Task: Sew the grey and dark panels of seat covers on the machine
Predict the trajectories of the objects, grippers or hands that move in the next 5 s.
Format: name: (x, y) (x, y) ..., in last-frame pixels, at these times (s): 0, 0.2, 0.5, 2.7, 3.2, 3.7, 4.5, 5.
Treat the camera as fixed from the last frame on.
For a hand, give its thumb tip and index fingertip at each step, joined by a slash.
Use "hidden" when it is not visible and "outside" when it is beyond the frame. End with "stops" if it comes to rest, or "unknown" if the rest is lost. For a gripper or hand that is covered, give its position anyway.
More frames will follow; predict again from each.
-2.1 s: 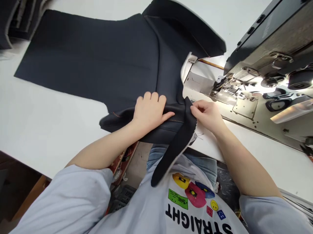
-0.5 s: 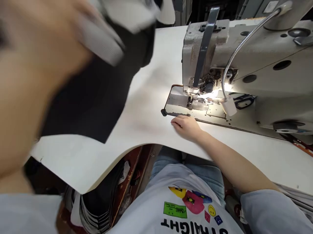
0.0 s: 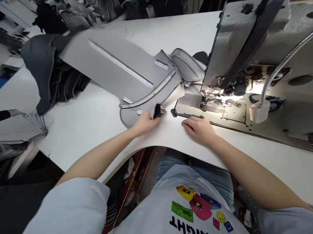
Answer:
assembled grey and dark seat cover: (137, 75) (143, 84) (142, 87) hidden hidden (152, 89) (159, 84) (166, 81)
small rounded dark fabric piece: hidden hidden hidden outside outside outside (209, 144) (213, 145)
left hand: (157, 120)/(159, 119) (161, 131)/(166, 117) (143, 129)/(149, 119) unknown
right hand: (185, 124)/(181, 124) (189, 120)/(184, 119) (187, 122)/(182, 121) outside unknown

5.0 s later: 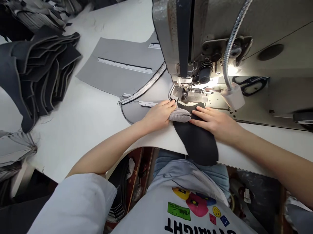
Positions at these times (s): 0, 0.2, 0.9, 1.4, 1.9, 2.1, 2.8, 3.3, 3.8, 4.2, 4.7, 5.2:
assembled grey and dark seat cover: (137, 77) (138, 74) (139, 72) (141, 72) (141, 71) (142, 71) (142, 71) (143, 72) (145, 68) (144, 66) (146, 59) (147, 62)
small rounded dark fabric piece: (198, 138) (203, 138) (204, 135) (206, 136) (207, 134) (207, 134) (210, 133) (194, 137) (170, 128) (169, 126) (177, 128) (179, 131)
left hand: (166, 116)/(177, 107) (172, 114)/(180, 108) (176, 110)/(181, 107) (177, 110)/(183, 106) (178, 109)/(184, 105) (178, 109)/(183, 105) (178, 109)/(183, 108) (179, 108)/(183, 99) (180, 103)/(186, 99) (155, 109)/(159, 102) unknown
right hand: (201, 124)/(187, 122) (206, 123)/(193, 121) (210, 119)/(197, 118) (213, 119)/(199, 117) (214, 119)/(199, 116) (214, 118)/(200, 117) (220, 118)/(202, 116) (200, 132)/(187, 133) (170, 132)/(161, 126) (174, 128)/(164, 128) (190, 102)/(188, 101) (191, 130)/(185, 124)

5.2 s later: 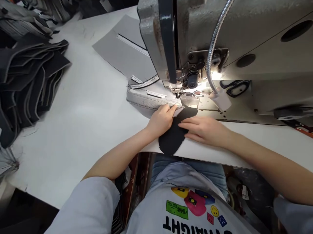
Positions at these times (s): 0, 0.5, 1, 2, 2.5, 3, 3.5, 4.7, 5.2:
assembled grey and dark seat cover: (139, 68) (140, 71) (141, 70) (141, 65) (142, 65) (141, 65) (140, 62) (141, 54) (141, 52)
small rounded dark fabric piece: (174, 133) (168, 133) (159, 125) (146, 110) (144, 106) (144, 103) (145, 98) (145, 94) (143, 98)
left hand: (171, 113)/(176, 105) (169, 114)/(175, 105) (169, 111)/(174, 104) (170, 105)/(173, 106) (169, 105)/(170, 110) (168, 106)/(172, 108) (171, 101)/(174, 104) (172, 97)/(174, 96) (172, 99)/(172, 99)
right hand: (186, 132)/(179, 127) (186, 116)/(182, 118) (182, 120)/(182, 123) (167, 129)/(165, 119) (164, 129)/(162, 119) (156, 130)/(158, 120) (155, 127)/(156, 116) (184, 108)/(182, 103) (184, 108)/(181, 102)

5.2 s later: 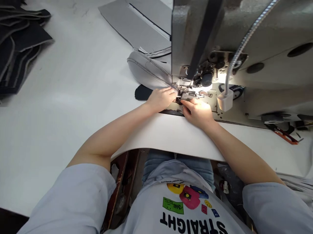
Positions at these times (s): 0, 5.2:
left hand: (173, 97)/(172, 98) outside

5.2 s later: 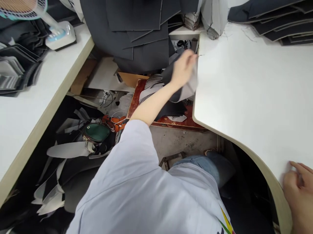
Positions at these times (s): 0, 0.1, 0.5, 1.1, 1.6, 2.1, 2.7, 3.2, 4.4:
dark curved panel with grey flap: (182, 81) (187, 69) (307, 152) (301, 143) (297, 140) (294, 145) (292, 171) (281, 178) outside
large grey-backed panel with white strips: hidden hidden outside outside outside outside (281, 56) outside outside
left hand: (192, 63)/(192, 68) (220, 73)/(218, 78) (259, 158)/(251, 154) (272, 55)/(269, 46) (279, 16)/(269, 11) (275, 73)/(285, 62) (241, 93)/(246, 89) outside outside

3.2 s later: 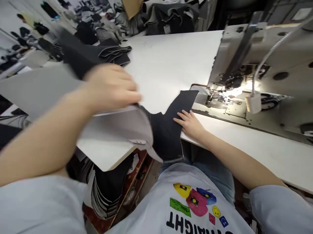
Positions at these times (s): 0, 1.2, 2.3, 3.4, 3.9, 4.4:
dark curved panel with grey flap: (169, 127) (195, 164) (198, 161) (202, 159) (199, 163) (198, 164)
large grey-backed panel with white strips: (83, 107) (162, 115) (163, 115) (165, 113) (163, 114) (161, 114)
left hand: (155, 99)/(152, 105) (200, 113)/(202, 110) (202, 109)/(206, 104) (204, 107)/(208, 103) (206, 109)/(208, 103) (205, 110)/(207, 103)
right hand: (183, 125)/(174, 119) (191, 143)/(186, 139) (193, 142)/(191, 139) (198, 140)/(194, 138) (197, 146)/(192, 138) (195, 146)/(191, 139)

